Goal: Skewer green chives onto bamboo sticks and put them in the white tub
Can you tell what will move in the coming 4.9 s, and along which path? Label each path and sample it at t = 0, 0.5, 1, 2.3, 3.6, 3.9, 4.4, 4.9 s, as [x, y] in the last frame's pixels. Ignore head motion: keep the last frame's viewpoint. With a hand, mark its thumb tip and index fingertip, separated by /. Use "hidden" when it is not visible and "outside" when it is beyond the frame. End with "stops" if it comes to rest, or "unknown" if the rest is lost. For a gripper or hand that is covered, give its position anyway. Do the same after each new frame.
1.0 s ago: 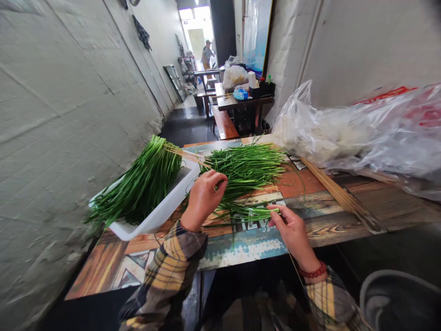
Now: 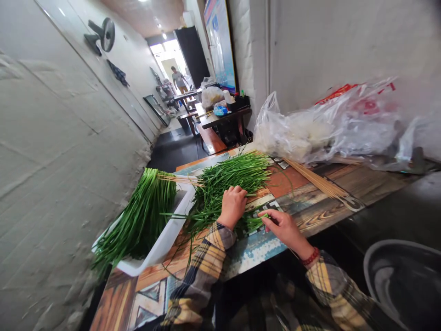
bamboo skewer threaded with green chives: [255, 222] [256, 222] [256, 219] [261, 218] stops
single green chive stalk: hidden hidden [248, 197] [262, 202] [262, 202] [265, 208] hidden hidden
left hand: [246, 198]/[247, 196] [247, 200]/[247, 198] [245, 198]/[247, 200] [260, 205]/[263, 205] [260, 205]/[263, 208] [263, 210]/[266, 214] [245, 199]/[249, 196] [250, 201]/[254, 201]
right hand: [263, 218]/[257, 216] [263, 217]/[257, 214] [267, 215]/[263, 214] [268, 212]/[263, 205] [269, 212]/[268, 198] [268, 212]/[267, 201] [268, 212]/[266, 207] [268, 212]/[264, 206]

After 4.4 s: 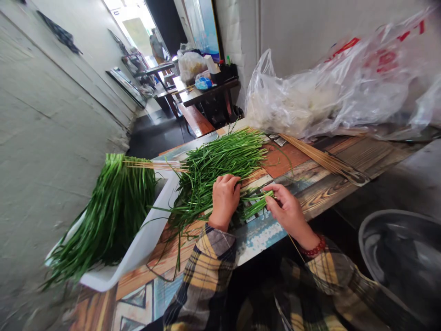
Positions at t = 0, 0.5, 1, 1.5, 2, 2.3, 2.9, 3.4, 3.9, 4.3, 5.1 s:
single green chive stalk: hidden [250, 189] [256, 187] [258, 186] [258, 187] [258, 186] [262, 194] hidden hidden hidden hidden
left hand: [239, 184]/[243, 180] [244, 187]/[249, 186] [254, 187]/[257, 191] [255, 189]/[261, 189] [255, 189]/[261, 190] [254, 191]/[261, 191] [259, 196]/[265, 198] [240, 192]/[241, 193] [247, 191]/[248, 191] [252, 192]/[254, 193] [252, 191]/[256, 192]

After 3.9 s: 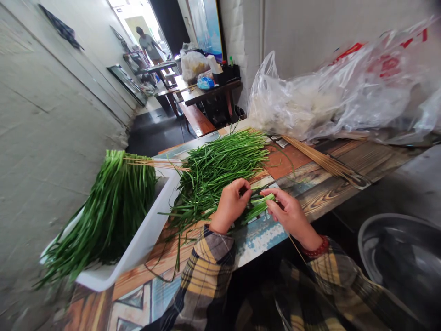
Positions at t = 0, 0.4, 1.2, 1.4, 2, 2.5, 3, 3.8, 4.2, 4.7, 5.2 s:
left hand: [249, 192]/[250, 192] [254, 192]/[257, 194] [254, 192]/[258, 193] [254, 191]/[257, 192] [254, 191]/[256, 193] [255, 191]/[258, 194] [257, 192]/[261, 195] [241, 185]/[246, 183] [234, 185]/[231, 177] [230, 179]/[227, 164] [229, 190]/[229, 173]

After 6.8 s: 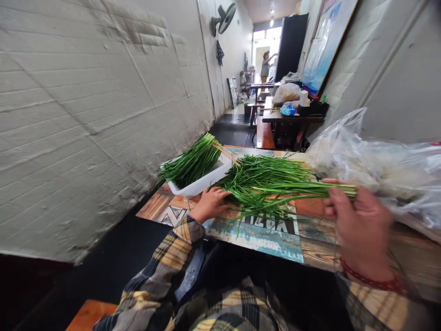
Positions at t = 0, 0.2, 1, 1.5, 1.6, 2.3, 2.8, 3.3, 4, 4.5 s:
bamboo skewer threaded with green chives: [307, 190] [330, 187] [292, 222] [279, 233] [280, 232] [279, 234] [280, 233] [278, 231] [265, 195] [264, 199]
left hand: [226, 206]/[231, 194] [221, 192]/[226, 184] [249, 209]/[256, 201] [258, 174]/[264, 172] [258, 172]/[264, 166] [247, 199]/[249, 202] [265, 177]/[271, 173] [258, 187]/[262, 187] [263, 183]/[266, 184] [265, 183]/[269, 185]
right hand: [328, 189]/[324, 182] [364, 185]/[360, 177] unknown

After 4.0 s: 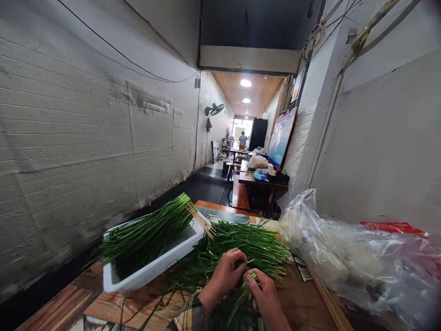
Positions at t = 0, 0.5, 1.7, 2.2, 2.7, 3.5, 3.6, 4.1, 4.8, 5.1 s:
bamboo skewer threaded with green chives: [244, 291] [242, 297] [242, 310] stops
single green chive stalk: [248, 263] [248, 265] [252, 272] [252, 271] [252, 271] [253, 276] [253, 275] [253, 273] [255, 278] hidden
left hand: [242, 269]/[246, 270] [245, 269]/[248, 273] [250, 273]/[253, 277] [249, 272]/[253, 277] [249, 273]/[252, 277] [250, 277]/[252, 283] [250, 278]/[251, 284] [250, 276]/[252, 279] [254, 278]/[255, 285] [246, 269]/[249, 272]
right hand: [246, 274]/[243, 284] [248, 276]/[246, 278] [256, 284]/[252, 282] [256, 284]/[252, 281] [256, 282]/[255, 271] [255, 283]/[255, 277] [255, 282]/[255, 277] [255, 282]/[256, 273] [255, 281]/[256, 273] [255, 281]/[255, 278]

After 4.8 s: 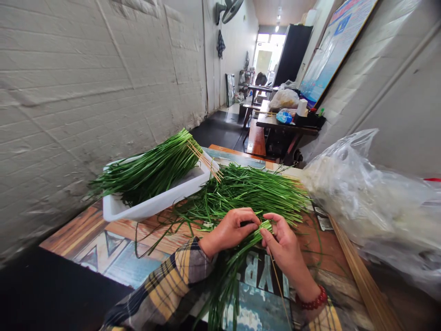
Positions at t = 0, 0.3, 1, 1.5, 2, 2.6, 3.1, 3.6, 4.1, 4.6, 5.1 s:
single green chive stalk: hidden hidden hidden [252, 221] [259, 217] [260, 218] stops
left hand: [260, 225]/[262, 231] [252, 215]/[256, 217] [244, 212]/[248, 216] [248, 220]/[248, 223] [253, 219]/[253, 222] [255, 219]/[256, 222] stops

